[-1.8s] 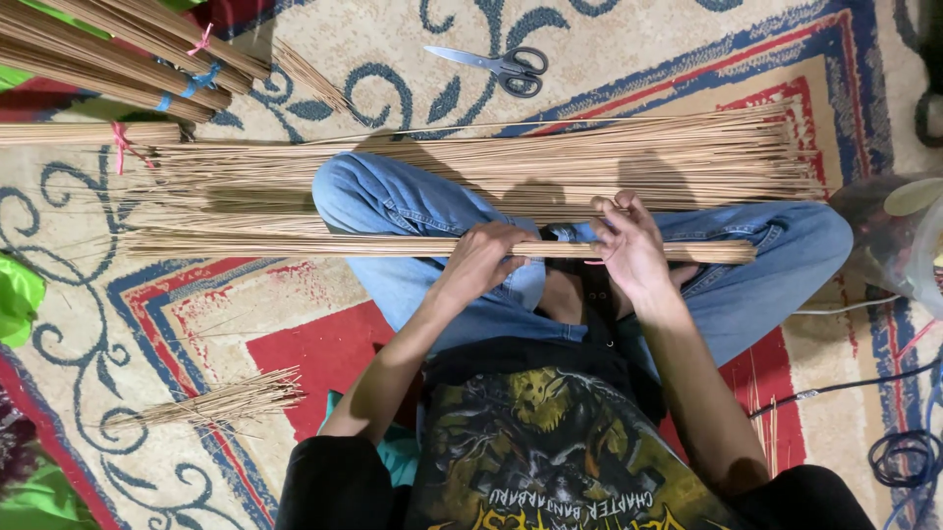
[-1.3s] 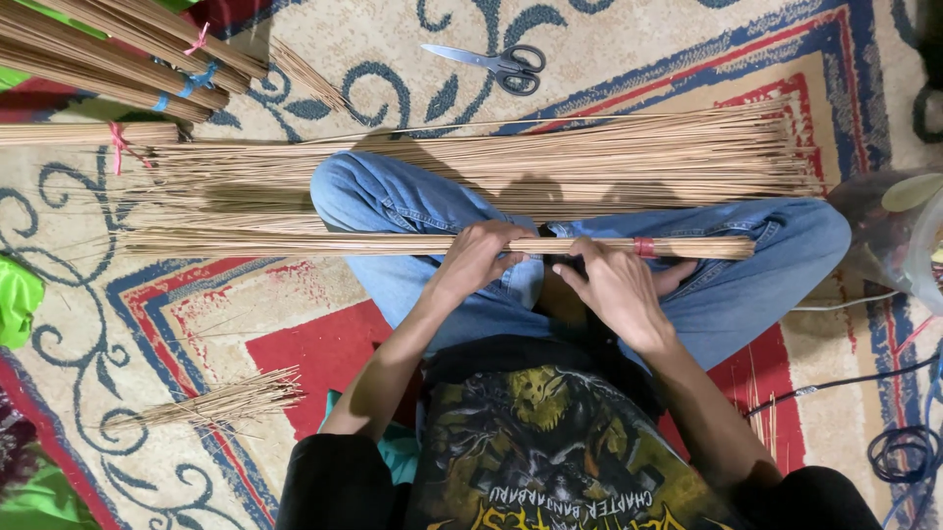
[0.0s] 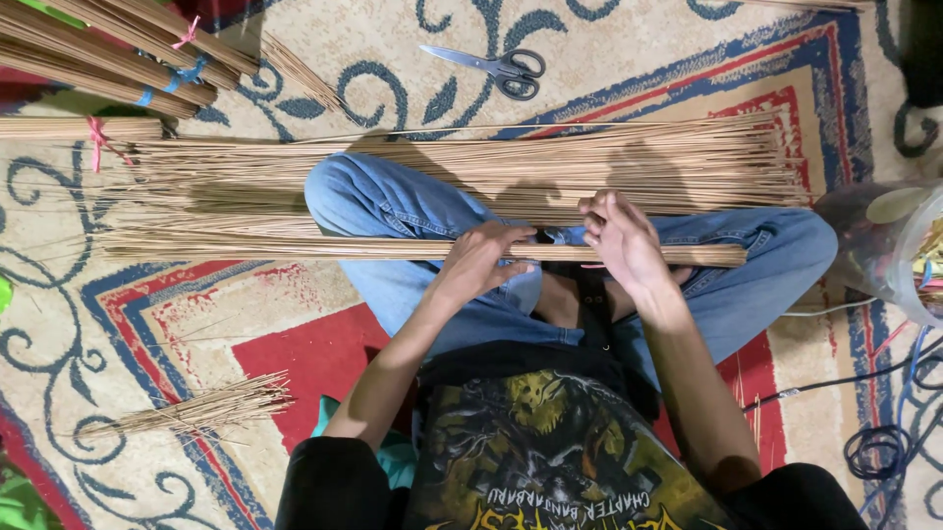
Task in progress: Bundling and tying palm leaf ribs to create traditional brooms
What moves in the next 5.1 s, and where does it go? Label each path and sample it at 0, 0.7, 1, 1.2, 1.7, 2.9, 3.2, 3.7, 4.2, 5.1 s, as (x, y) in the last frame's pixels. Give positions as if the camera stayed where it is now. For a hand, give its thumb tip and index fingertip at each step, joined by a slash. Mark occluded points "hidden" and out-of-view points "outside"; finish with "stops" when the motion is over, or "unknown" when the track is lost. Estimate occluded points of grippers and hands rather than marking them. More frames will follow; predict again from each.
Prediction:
palm rib bundle with pink binding: (439, 250) (415, 231) stops
left hand: (525, 270)/(533, 236) (529, 227)/(537, 211) (471, 198)/(481, 192) (441, 197)/(448, 194) (387, 212)/(395, 213) (385, 246)/(384, 239) (326, 266)/(319, 249) (248, 317)/(240, 312) (265, 314)/(267, 301) (402, 218)/(385, 211)
right hand: (609, 195)/(602, 201) (575, 161)/(574, 172) (525, 159)/(529, 169) (477, 169)/(478, 173) (394, 195)/(394, 195) (408, 213)/(402, 205) (357, 214)/(363, 214) (295, 308)/(277, 276) (308, 283)/(311, 273) (439, 199)/(421, 182)

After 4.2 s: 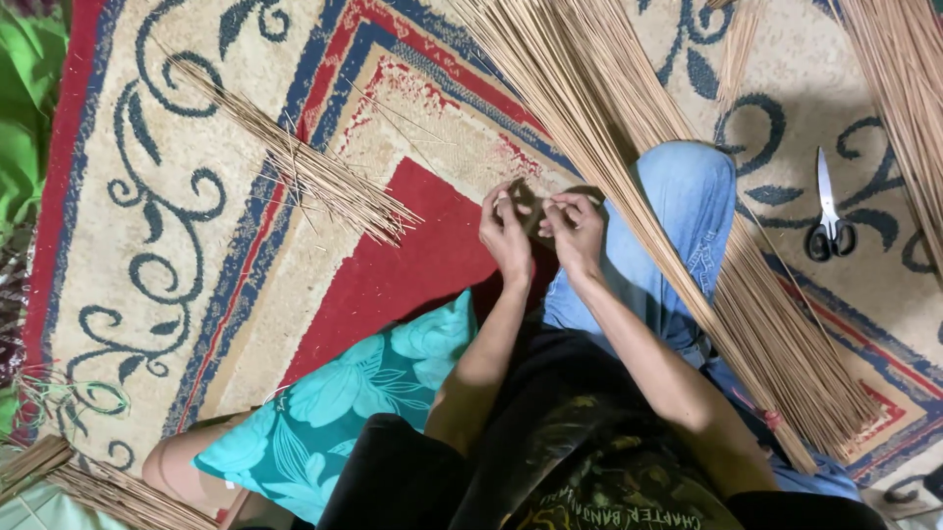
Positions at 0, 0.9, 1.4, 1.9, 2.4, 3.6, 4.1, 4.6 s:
palm rib bundle with pink binding: (637, 215) (637, 215) (608, 233) (625, 230) (611, 255) (610, 217) (615, 233) (613, 228)
left hand: (503, 193)/(509, 182) (748, 294)/(743, 276) (683, 338)/(683, 321) (747, 388)/(739, 362) (763, 402)/(764, 382) (722, 369)/(731, 359) (757, 409)/(758, 365) (795, 417)/(757, 397)
right hand: (547, 203)/(554, 196) (725, 276)/(739, 258) (718, 383)/(726, 379) (769, 414)/(791, 401) (852, 489)/(922, 478) (789, 450)/(792, 451) (786, 436)/(801, 435) (786, 439)/(799, 439)

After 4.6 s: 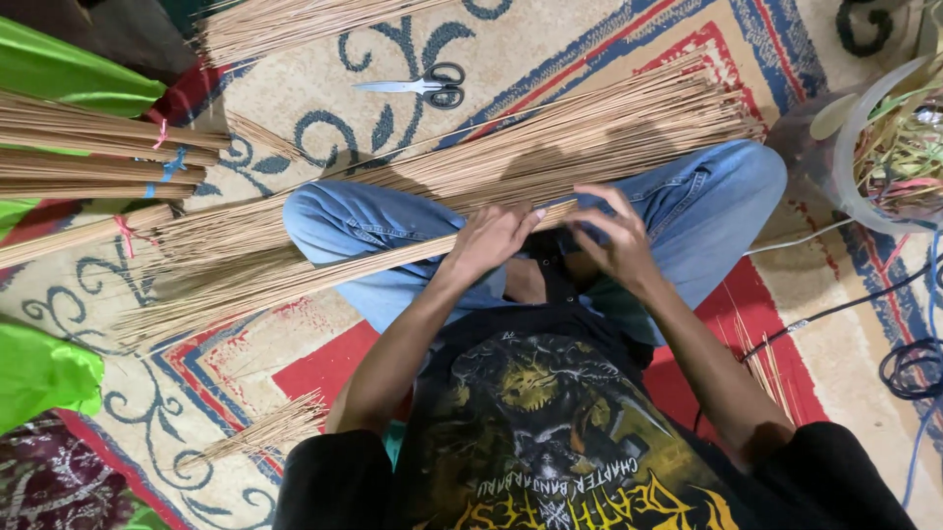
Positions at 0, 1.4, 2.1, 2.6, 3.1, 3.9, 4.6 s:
palm rib bundle with pink binding: (361, 266) (365, 268) (367, 272) (365, 276) (365, 271) (374, 288) (290, 358)
left hand: (539, 215)/(524, 230) (538, 209)/(523, 230) (551, 228)/(530, 229) (556, 234)/(529, 235) (538, 251)/(534, 233) (531, 294)/(526, 240) (482, 328)/(475, 309)
right hand: (571, 228)/(566, 220) (566, 218)/(560, 175) (627, 166)/(595, 132) (617, 178)/(597, 133) (635, 172)/(599, 136) (571, 270)/(577, 250) (599, 305)/(611, 285)

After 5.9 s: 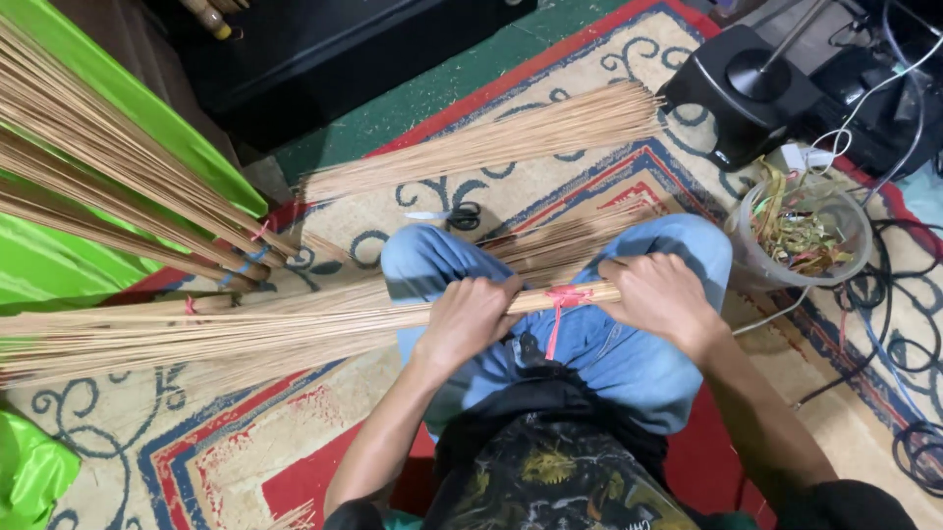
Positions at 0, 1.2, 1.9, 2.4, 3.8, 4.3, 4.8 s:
palm rib bundle with pink binding: (324, 325) (450, 290) (459, 270) (456, 274) (446, 276) (441, 277) (438, 277)
left hand: (513, 311)/(510, 296) (541, 291)/(541, 278) (582, 264)/(573, 249) (573, 263)/(573, 256) (578, 276)/(569, 278) (566, 270)/(557, 278) (566, 269)/(555, 278)
right hand: (601, 297)/(617, 288) (608, 290)/(606, 261) (594, 270)/(587, 253) (592, 258)/(588, 252) stops

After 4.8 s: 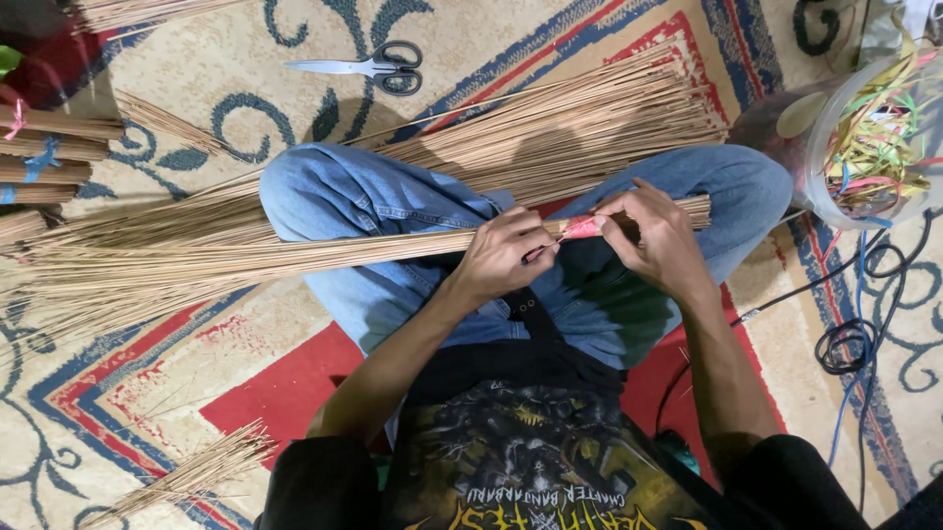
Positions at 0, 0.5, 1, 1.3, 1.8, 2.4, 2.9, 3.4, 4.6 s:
palm rib bundle with pink binding: (371, 250) (370, 252) (360, 307) (292, 298) (300, 275) (355, 280) (472, 241) (552, 220) (728, 197)
left hand: (560, 245)/(543, 254) (551, 253)/(550, 215) (566, 321)/(546, 249) (502, 271)/(495, 261) (499, 270)/(493, 262) (499, 269)/(495, 242) (514, 252)/(502, 238) (497, 236)/(492, 222) (507, 227)/(498, 225)
right hand: (593, 222)/(599, 214) (622, 249)/(626, 199) (597, 250)/(603, 252) (671, 290)/(648, 192) (739, 242)/(671, 143) (603, 245)/(618, 236) (527, 258)/(539, 217) (595, 231)/(604, 206) (629, 220)/(644, 211)

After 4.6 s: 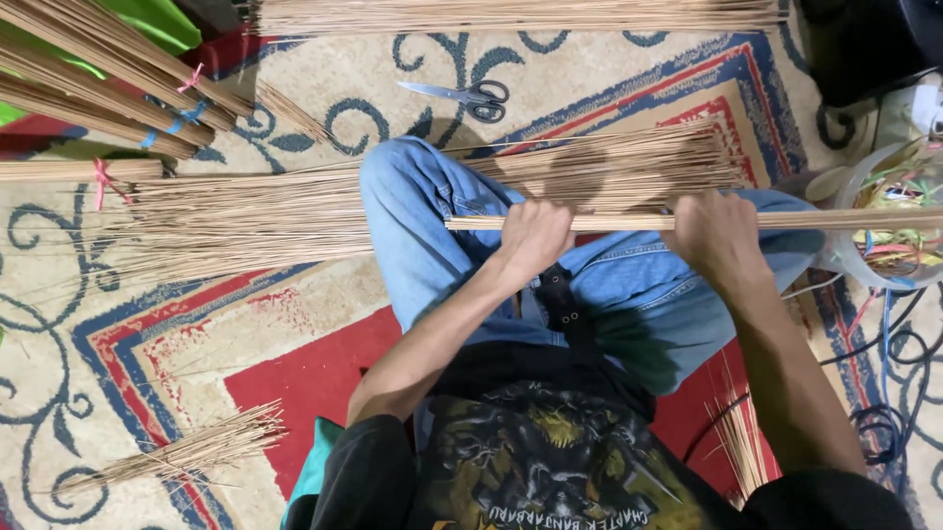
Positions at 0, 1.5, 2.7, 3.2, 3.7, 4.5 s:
palm rib bundle with pink binding: (766, 221) (743, 243) (656, 235) (534, 233) (470, 252) (392, 247)
left hand: (562, 234)/(553, 232) (549, 225)/(544, 229) (529, 244)/(523, 243) (510, 246)/(508, 238) (547, 256)/(546, 239) (524, 255)/(523, 237)
right hand: (675, 237)/(688, 234) (646, 239)/(657, 233) (636, 251)/(635, 222) (654, 239)/(657, 217) (589, 249)/(587, 227) (634, 256)/(636, 236)

